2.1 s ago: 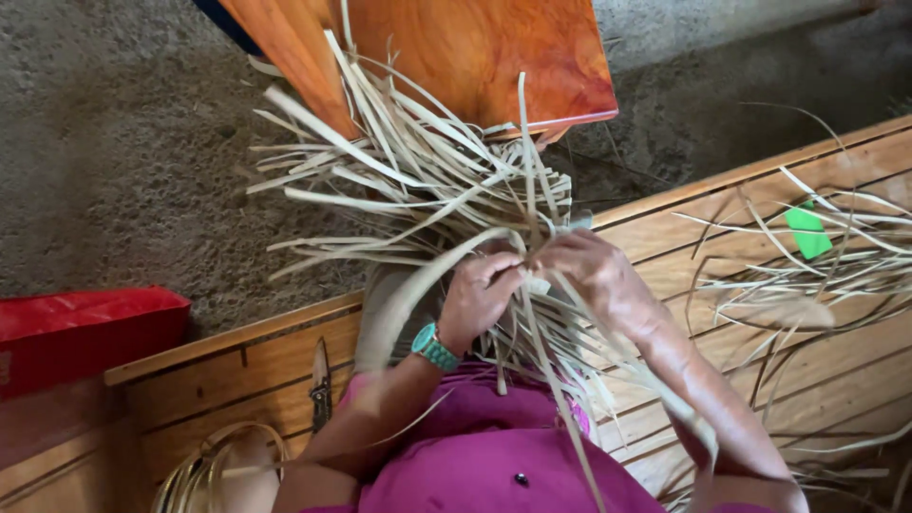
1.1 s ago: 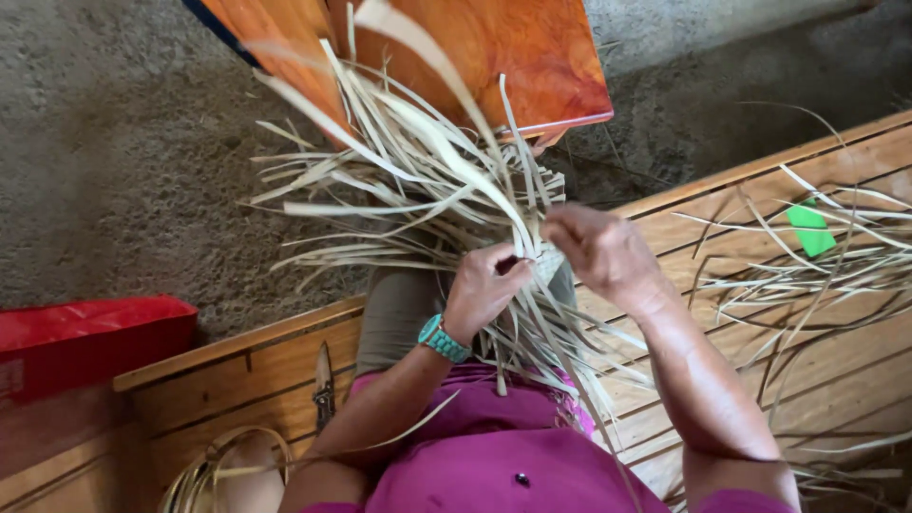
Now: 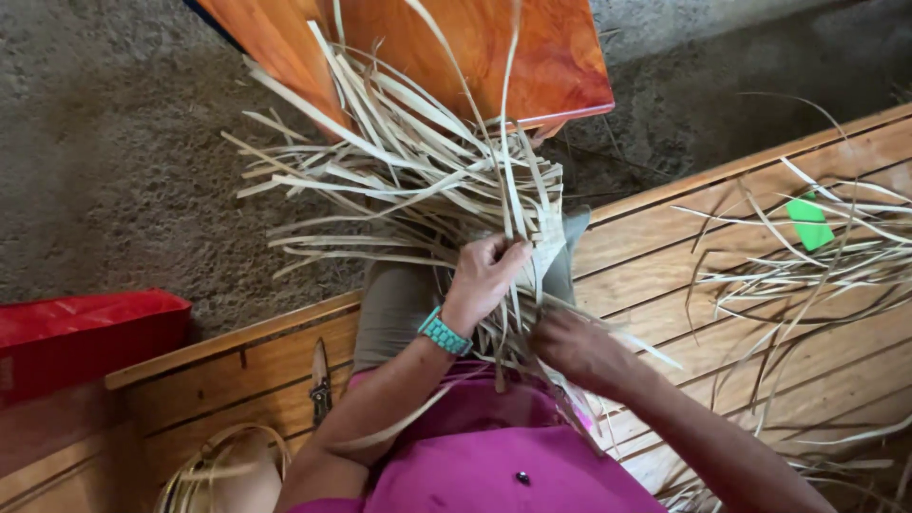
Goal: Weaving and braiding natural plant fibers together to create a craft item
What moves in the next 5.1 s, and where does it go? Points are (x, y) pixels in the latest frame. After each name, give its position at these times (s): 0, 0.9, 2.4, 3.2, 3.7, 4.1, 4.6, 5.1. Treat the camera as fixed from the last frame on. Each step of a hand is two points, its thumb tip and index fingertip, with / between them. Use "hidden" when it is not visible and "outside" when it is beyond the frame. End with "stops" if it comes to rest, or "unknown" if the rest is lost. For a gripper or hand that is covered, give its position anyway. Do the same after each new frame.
left hand: (524, 250)/(522, 265) (541, 266)/(524, 267) (506, 291)/(492, 283) (508, 286)/(497, 276) (506, 285)/(509, 282) (501, 284)/(504, 286) (518, 296)/(518, 279) (518, 285)/(524, 280)
right hand: (540, 353)/(533, 351) (552, 265)/(554, 262) (548, 258)/(533, 244) (545, 287)/(530, 260) (542, 302)/(529, 271) (517, 298)/(501, 281) (527, 295)/(514, 282) (537, 325)/(524, 306)

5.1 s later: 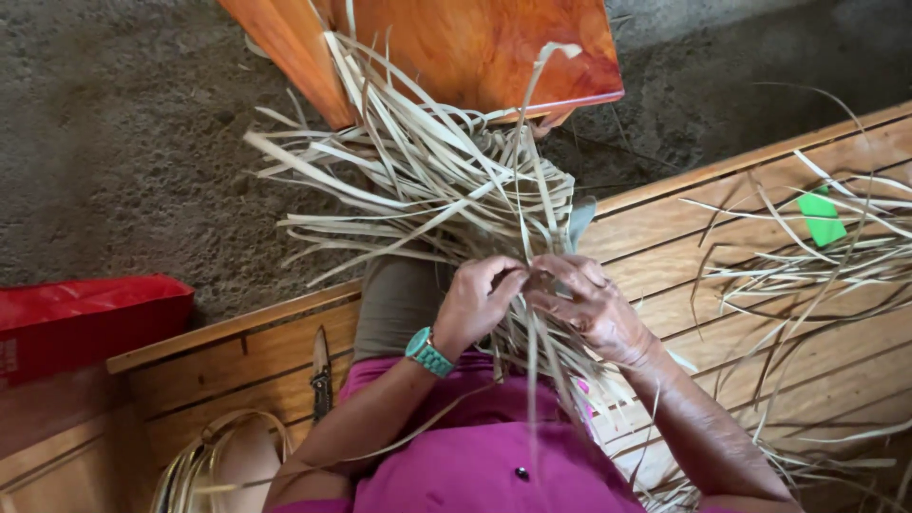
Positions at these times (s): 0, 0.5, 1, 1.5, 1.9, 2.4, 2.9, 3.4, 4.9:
left hand: (521, 274)/(527, 268) (530, 275)/(527, 272) (522, 270)/(522, 270) (533, 268)/(527, 272) (537, 263)/(530, 267) (539, 259)/(534, 259) (539, 262)/(537, 263) (536, 259)/(529, 257) (537, 266)/(511, 252)
right hand: (540, 315)/(526, 295) (529, 266)/(524, 262) (540, 285)/(531, 274) (541, 277)/(537, 256) (563, 227)/(552, 214) (544, 256)/(530, 249) (543, 277)/(534, 268) (571, 350)/(557, 342) (605, 229)/(611, 203)

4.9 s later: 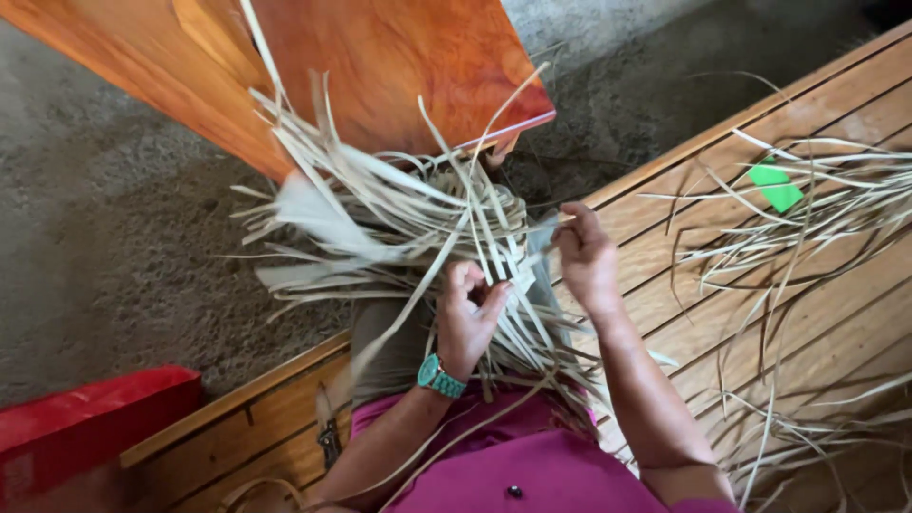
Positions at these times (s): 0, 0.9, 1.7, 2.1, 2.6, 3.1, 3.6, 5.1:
partly woven palm fiber piece with long loose ends: (459, 242) (472, 247) (460, 255) stops
left hand: (506, 283)/(479, 275) (484, 299)/(471, 292) (482, 308)/(476, 299) (484, 314)/(483, 308) (477, 313)/(488, 307) (494, 308)/(497, 305) (494, 314)/(493, 311) (494, 300)/(494, 296)
right hand: (562, 236)/(561, 212) (515, 268)/(501, 263) (517, 289)/(502, 271) (518, 322)/(502, 295) (510, 326)/(499, 314) (516, 340)/(496, 327) (499, 313)/(488, 299) (490, 215)/(488, 220)

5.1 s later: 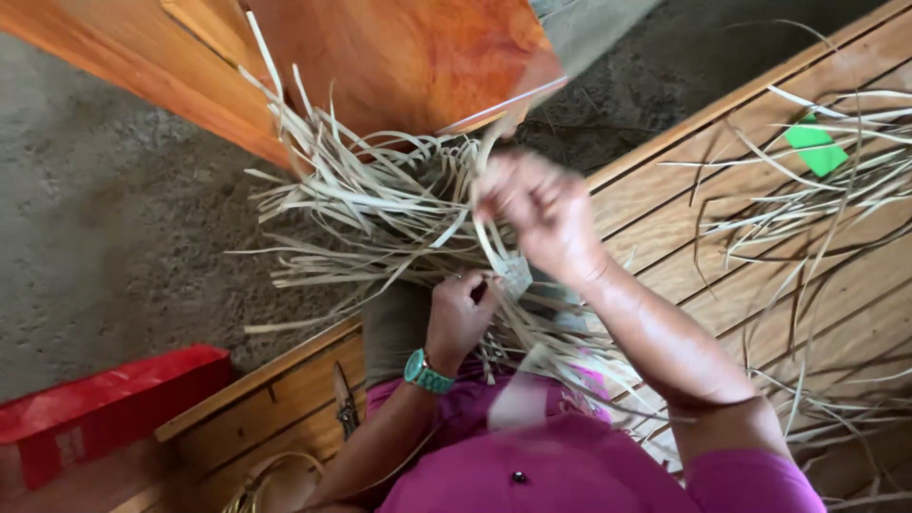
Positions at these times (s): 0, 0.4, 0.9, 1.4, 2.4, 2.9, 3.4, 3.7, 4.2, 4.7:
left hand: (499, 280)/(499, 276) (496, 280)/(501, 276) (493, 277)/(496, 271) (498, 270)/(498, 276) (496, 271)/(484, 256) (477, 249)/(480, 267) (507, 322)/(516, 306) (488, 297)/(476, 288) (483, 307)/(489, 302) (485, 299)/(489, 292)
right hand: (485, 193)/(483, 199) (504, 271)/(501, 252) (512, 286)/(504, 282) (588, 332)/(582, 331) (588, 255)/(593, 237) (508, 335)/(491, 313) (511, 266)/(491, 258) (513, 293)/(491, 273) (499, 309)/(484, 284) (505, 336)/(497, 318)

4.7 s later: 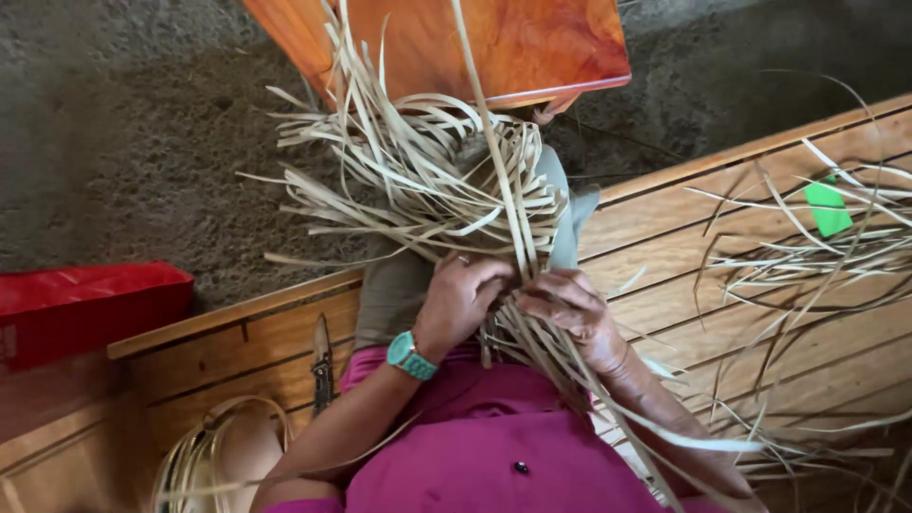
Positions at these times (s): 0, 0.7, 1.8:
right hand: (527, 326)/(521, 305) (526, 297)/(517, 287) (544, 298)/(535, 273)

